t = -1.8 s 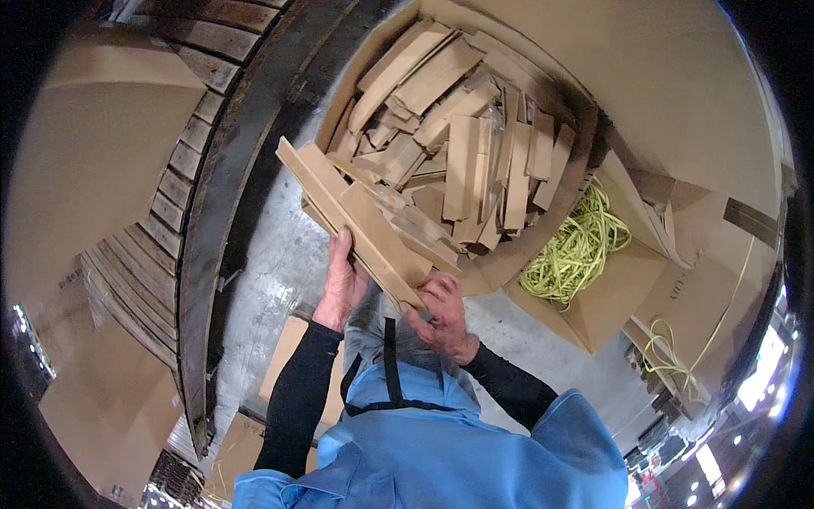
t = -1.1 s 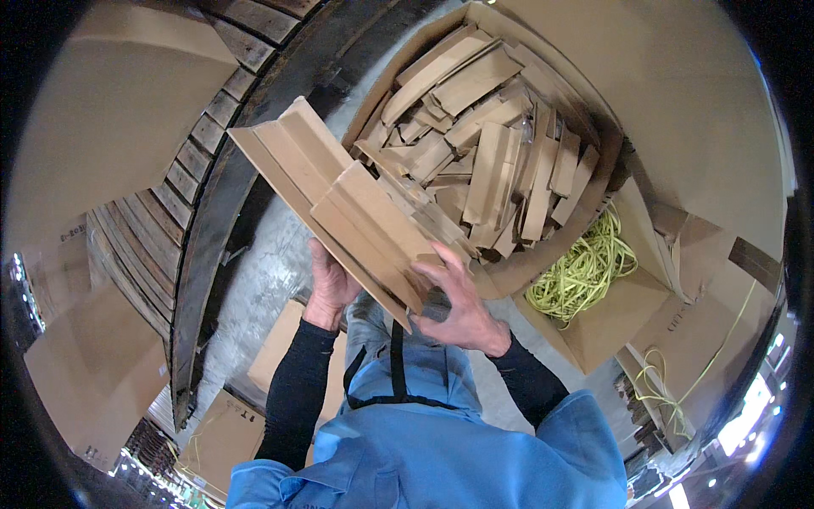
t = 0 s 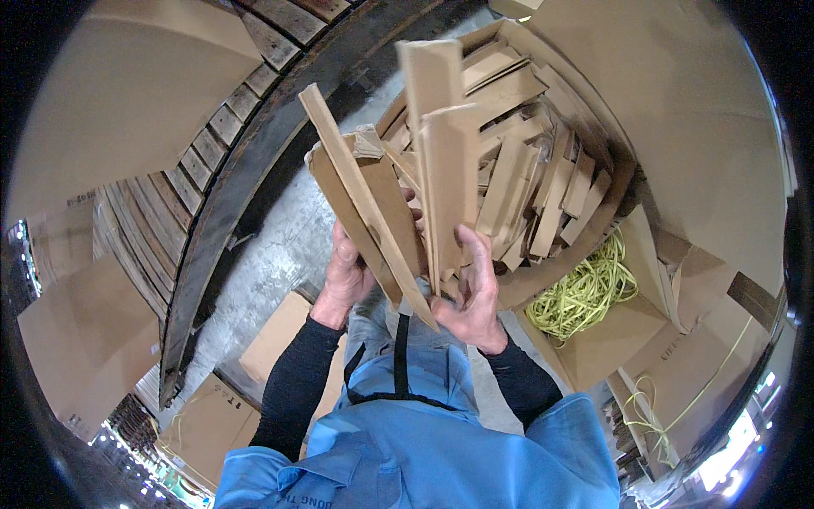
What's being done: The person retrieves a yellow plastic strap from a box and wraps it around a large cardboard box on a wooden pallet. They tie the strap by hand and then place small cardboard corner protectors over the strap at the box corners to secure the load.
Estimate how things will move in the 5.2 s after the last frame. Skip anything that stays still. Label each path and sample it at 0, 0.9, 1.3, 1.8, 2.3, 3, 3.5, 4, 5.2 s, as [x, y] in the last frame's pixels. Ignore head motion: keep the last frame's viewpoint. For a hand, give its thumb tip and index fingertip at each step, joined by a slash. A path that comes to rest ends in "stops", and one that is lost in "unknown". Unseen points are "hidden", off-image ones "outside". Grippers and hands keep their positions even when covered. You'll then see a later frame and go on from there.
short cardboard corner protector: [453, 188] [289, 300] [353, 462] outside outside outside outside outside outside
long cardboard corner protector: [429, 108] [263, 240] [331, 437] [427, 508] outside outside outside outside outside
cardboard corner protector with torn end: [369, 210] [279, 292] [346, 445] outside outside outside outside outside outside
narrow cardboard corner protector: [366, 204] hidden hidden hidden outside outside outside outside hidden
left hand: [342, 242]/[374, 189] [268, 347]/[269, 318] [361, 492]/[342, 457] outside outside outside outside outside outside
right hand: [427, 302]/[452, 229] [345, 372]/[319, 309] [406, 472]/[365, 451] outside/[442, 506] outside outside outside outside outside

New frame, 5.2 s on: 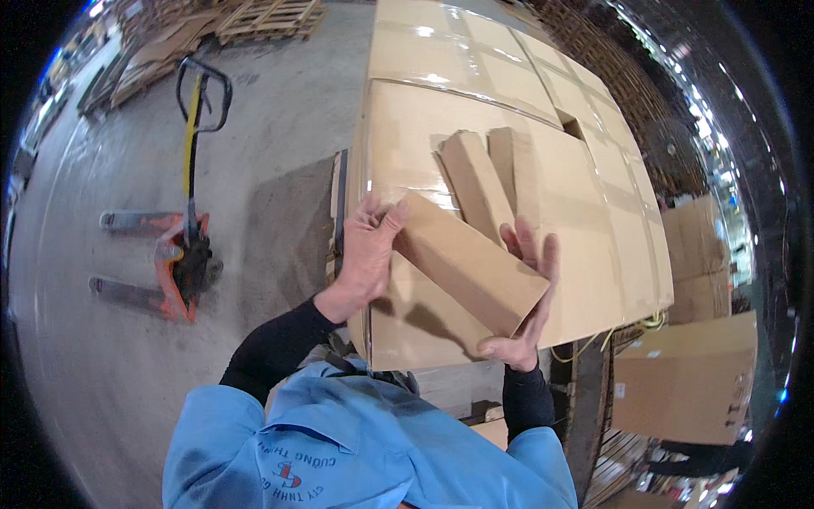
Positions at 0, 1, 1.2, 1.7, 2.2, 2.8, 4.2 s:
short cardboard corner protector: [468, 263] [428, 225] [411, 224] [390, 235] [410, 254] [404, 308] [432, 356]
long cardboard corner protector: [480, 187] [480, 187] [480, 187] [480, 187] [480, 187] [480, 187] [506, 186]
yellow plastic strap: [362, 191] [373, 215] [373, 224] [357, 246] [369, 259] [447, 232] [447, 232]
left hand: [400, 197]/[401, 187] [368, 239]/[364, 233] [365, 233]/[374, 237] [343, 238]/[358, 241] [359, 252]/[372, 259] [341, 303]/[352, 308] [213, 313]/[212, 321]
right hand: [480, 355]/[555, 233] [383, 227]/[450, 155] [373, 225]/[405, 158] [357, 231]/[357, 199] [358, 248]/[360, 215] [375, 361]/[372, 347] [503, 240]/[550, 211]

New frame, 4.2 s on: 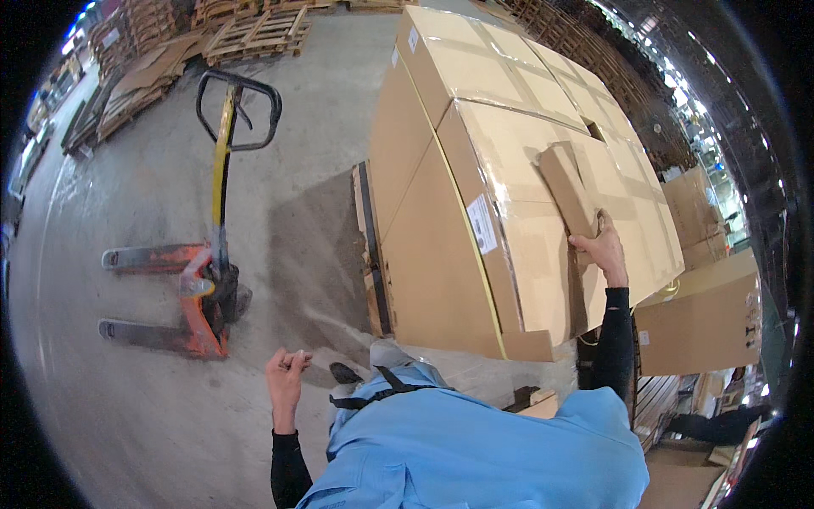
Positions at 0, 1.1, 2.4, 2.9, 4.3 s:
long cardboard corner protector: [568, 193] [572, 182] [548, 130] stops
cardboard corner protector with torn end: [585, 185] [570, 176] [521, 94] [512, 64] [512, 64]
narrow cardboard corner protector: hidden hidden [526, 96] [516, 64] [516, 64]
yellow plastic strap: [471, 235] [471, 235] [466, 67] [443, 69] [392, 67]
left hand: [302, 351]/[299, 359] [352, 36]/[354, 41] [415, 66]/[423, 70] [417, 68]/[426, 73] [416, 49]/[419, 60]
right hand: [575, 239]/[603, 211] [553, 201]/[580, 205] [498, 94]/[525, 110] [413, 57]/[412, 68] [396, 62]/[404, 67]

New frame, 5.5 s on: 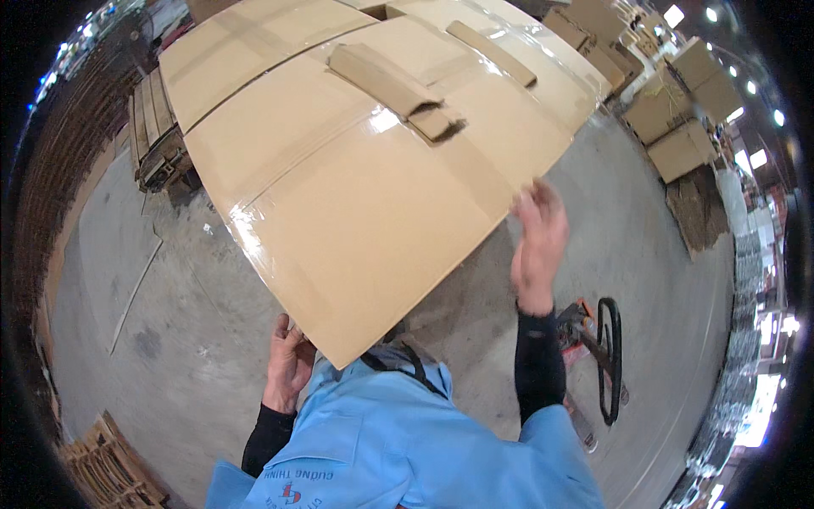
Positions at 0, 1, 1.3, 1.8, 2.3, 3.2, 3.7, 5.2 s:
long cardboard corner protector: [491, 53] [512, 29] [388, 63] [139, 257] [196, 246] [335, 340] [337, 320] [351, 367]
yellow plastic strap: hidden [251, 262] [239, 251] [218, 261] [242, 260] [298, 345] [339, 363] [339, 363]
left hand: [301, 320]/[298, 303] [317, 329]/[311, 309] [272, 266]/[272, 264] [249, 254]/[256, 258] [262, 258]/[269, 259] [285, 293]/[291, 297] [314, 327]/[319, 322] [298, 333]/[279, 336]
right hand: [521, 199]/[530, 183] [543, 37]/[552, 34] [512, 0]/outside [188, 228]/[153, 212] [235, 243]/[210, 206] [365, 379]/[357, 388] [356, 363]/[311, 347] [370, 364]/[335, 369]

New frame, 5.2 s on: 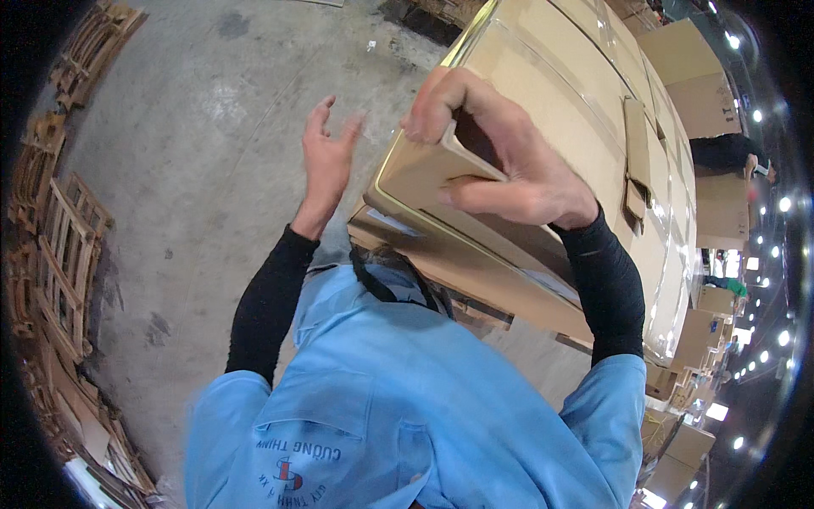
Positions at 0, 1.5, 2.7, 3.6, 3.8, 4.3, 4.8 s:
long cardboard corner protector: [422, 172] outside hidden hidden hidden hidden hidden
cardboard corner protector with torn end: [636, 159] outside outside outside outside [614, 7] outside
narrow cardboard corner protector: [637, 146] outside outside [616, 30] stops
yellow plastic strap: [378, 191] [378, 191] [378, 191] [378, 191] [378, 191] [591, 38] [584, 30]
left hand: [373, 124]/[355, 107] outside outside outside outside [572, 23]/[568, 24] [574, 24]/[580, 31]
right hand: [452, 193]/[436, 139] outside outside outside outside/[646, 1] [626, 10]/[642, 28] outside/[631, 0]

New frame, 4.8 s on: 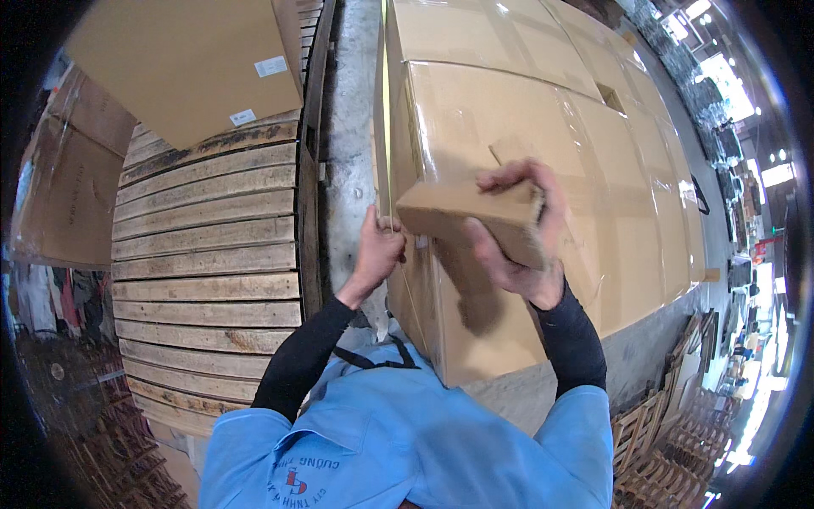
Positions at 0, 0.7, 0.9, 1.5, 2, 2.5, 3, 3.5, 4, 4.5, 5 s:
cardboard corner protector with torn end: [473, 219] [428, 208] [432, 261] [443, 317] [455, 288] [441, 340] [430, 270] [434, 255] [434, 270] [452, 273] [466, 277]
yellow plastic strap: [389, 210] [424, 214] [420, 259] [402, 284] [401, 295] [413, 243] [418, 235] [428, 261] stops
left hand: [403, 235]/[391, 214] [398, 210]/[412, 213] [400, 248]/[416, 248] [397, 281]/[406, 285] [394, 293]/[408, 289] [403, 241]/[408, 239] [419, 236]/[411, 236] [412, 224]/[425, 234] [394, 227]/[404, 239] [407, 272]/[423, 292] [412, 261]/[440, 266]
right hand: [471, 221]/[519, 157] [416, 220]/[417, 185] [422, 263]/[426, 232] [455, 362]/[455, 355] [470, 319]/[464, 286] [449, 341]/[435, 331] [431, 285]/[430, 269] [434, 272]/[432, 252] [449, 302]/[456, 295] [471, 291]/[456, 279] [487, 338]/[445, 290]

